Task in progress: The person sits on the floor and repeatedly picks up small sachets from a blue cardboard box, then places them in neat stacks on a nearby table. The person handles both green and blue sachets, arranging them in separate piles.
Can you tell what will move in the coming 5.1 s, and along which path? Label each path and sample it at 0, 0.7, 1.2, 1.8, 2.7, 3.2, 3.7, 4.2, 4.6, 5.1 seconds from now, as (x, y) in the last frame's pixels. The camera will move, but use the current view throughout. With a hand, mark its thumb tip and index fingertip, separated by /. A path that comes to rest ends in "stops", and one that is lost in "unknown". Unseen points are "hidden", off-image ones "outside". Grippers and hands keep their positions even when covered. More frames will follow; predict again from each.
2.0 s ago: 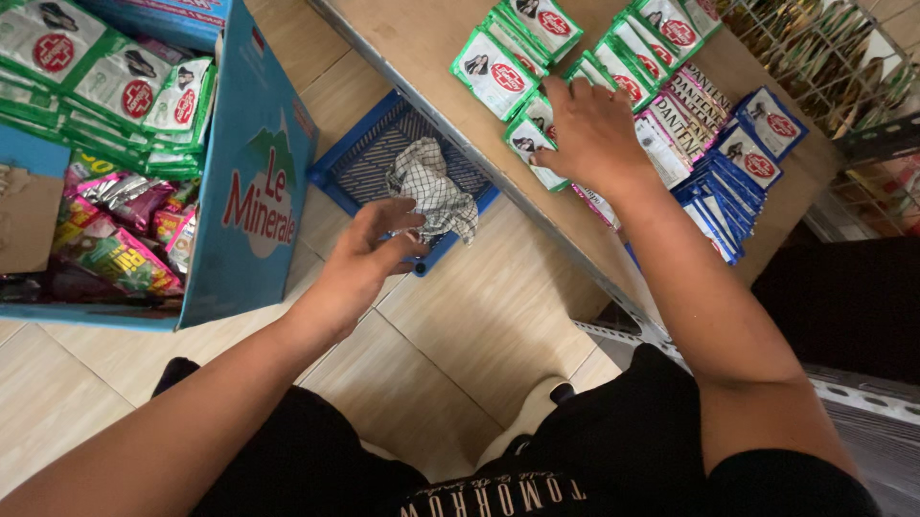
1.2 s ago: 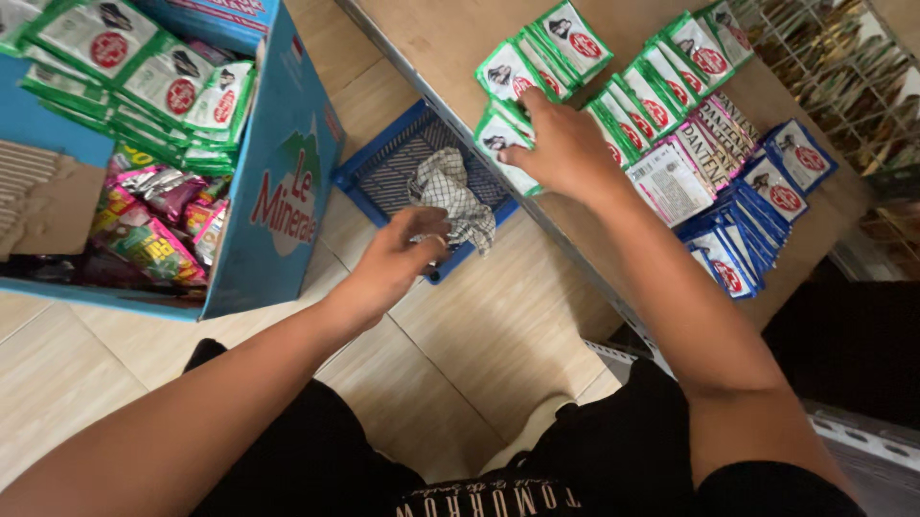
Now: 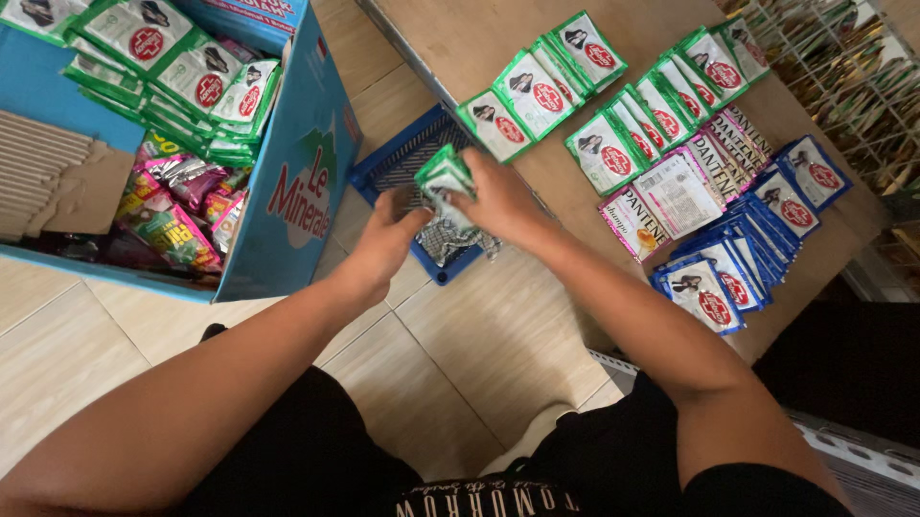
folded stack of green sachets: (447, 182) (505, 99) (513, 88) (558, 68) (549, 90) (537, 92) (516, 110) stops
overlapping pile of green sachets: (558, 78) (565, 55) (575, 53) (619, 33) (601, 44) stops
long strip of green sachets: (198, 76) (198, 76) (198, 76) (198, 76) (198, 76) (198, 76) (198, 76) (214, 78) (215, 69) (290, 173)
left hand: (428, 210)/(414, 189) (437, 224)/(433, 203) (437, 226)/(434, 206) (436, 227)/(434, 210) (438, 229)/(435, 212) (437, 229)/(437, 213) (341, 144)/(333, 111) (254, 136)/(245, 92) (229, 94)/(235, 87) (466, 237)/(457, 215)
right hand: (451, 195)/(464, 151) (515, 108)/(496, 62) (517, 124)/(495, 78) (563, 93)/(547, 58) (562, 96)/(569, 61) (543, 104)/(562, 55) (451, 174)/(438, 118) (452, 222)/(428, 174) (449, 228)/(418, 175) (475, 205)/(463, 126)

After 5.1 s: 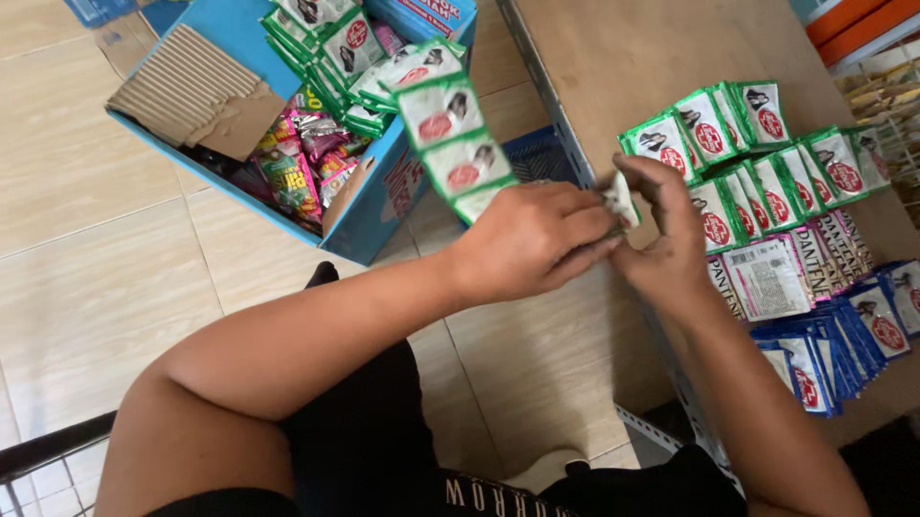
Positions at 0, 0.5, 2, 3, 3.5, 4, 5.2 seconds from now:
long strip of green sachets: (457, 151) (521, 168) (496, 226) (536, 216) (563, 278) (592, 291) (654, 273)
left hand: (606, 250)/(606, 229) (591, 236)/(599, 210) (592, 274)/(593, 281) (600, 260)/(607, 260) (578, 258)/(599, 254) (570, 285)/(591, 265) (585, 269)/(572, 269)
right hand: (601, 227)/(623, 156) (807, 197)/(859, 180) (704, 262)/(725, 250) (676, 290)/(688, 262) (662, 309)/(659, 258) (619, 314)/(618, 250) (685, 272)/(682, 249)

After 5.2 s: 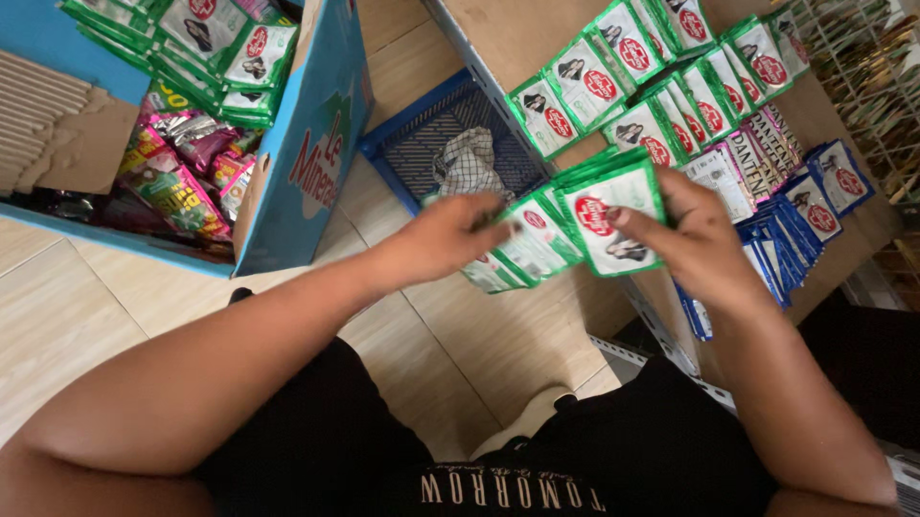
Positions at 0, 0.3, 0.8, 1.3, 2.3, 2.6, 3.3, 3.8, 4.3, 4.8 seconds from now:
folded stack of green sachets: (566, 101) (566, 101) (566, 101) (566, 101) (566, 101) (566, 101) (566, 101) (566, 101) (571, 93) (580, 78)
long strip of green sachets: (582, 224) (598, 215) (548, 249) (603, 219) (578, 217) (543, 247) (516, 217) (496, 211) (444, 186) (456, 177)
left hand: (511, 233)/(500, 235) (501, 235)/(508, 240) (523, 200)/(547, 232) (497, 256)/(503, 246) (517, 203)/(482, 187) (532, 254)/(519, 211) (513, 204)/(505, 187) (501, 200)/(498, 188) (447, 168)/(442, 159) (454, 161)/(446, 155)
right hand: (615, 217)/(608, 190) (640, 214)/(639, 180) (554, 271)/(560, 193) (631, 219)/(634, 182) (590, 214)/(595, 177) (555, 241)/(547, 200) (528, 243)/(538, 178) (510, 219)/(509, 180) (528, 158)/(537, 114) (586, 113)/(593, 96)

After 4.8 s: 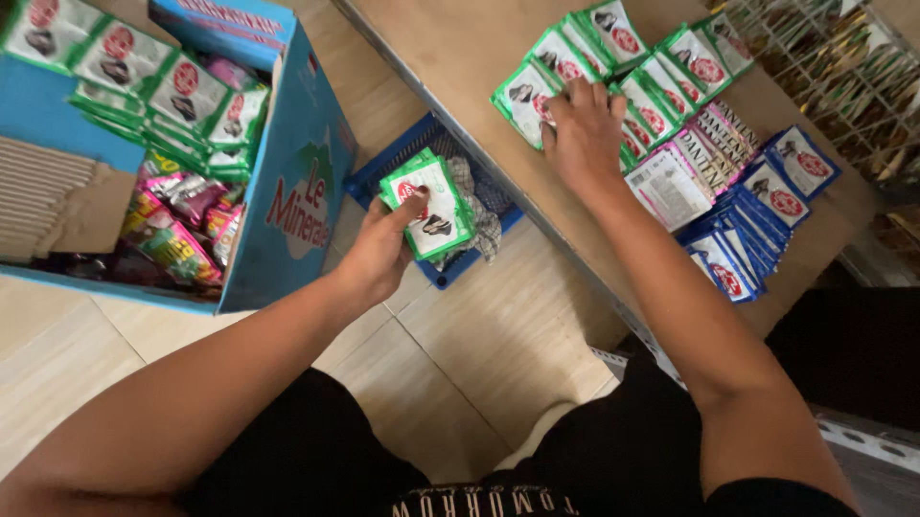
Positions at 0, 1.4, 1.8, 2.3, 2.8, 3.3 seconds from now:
folded stack of green sachets: (529, 101) (561, 65) (559, 67) (550, 63) (546, 75) (559, 67)
long strip of green sachets: (428, 207) (513, 119) (514, 107) stops
left hand: (421, 193)/(418, 188) (532, 165)/(485, 118) (532, 153)/(481, 97) (538, 151)/(475, 97) (534, 162)/(485, 99) (551, 184)/(501, 126)
right hand: (549, 130)/(551, 114) (517, 123)/(544, 114) (554, 121)/(550, 99) (474, 88)/(490, 62) (497, 109)/(517, 50) (513, 118)/(515, 72)

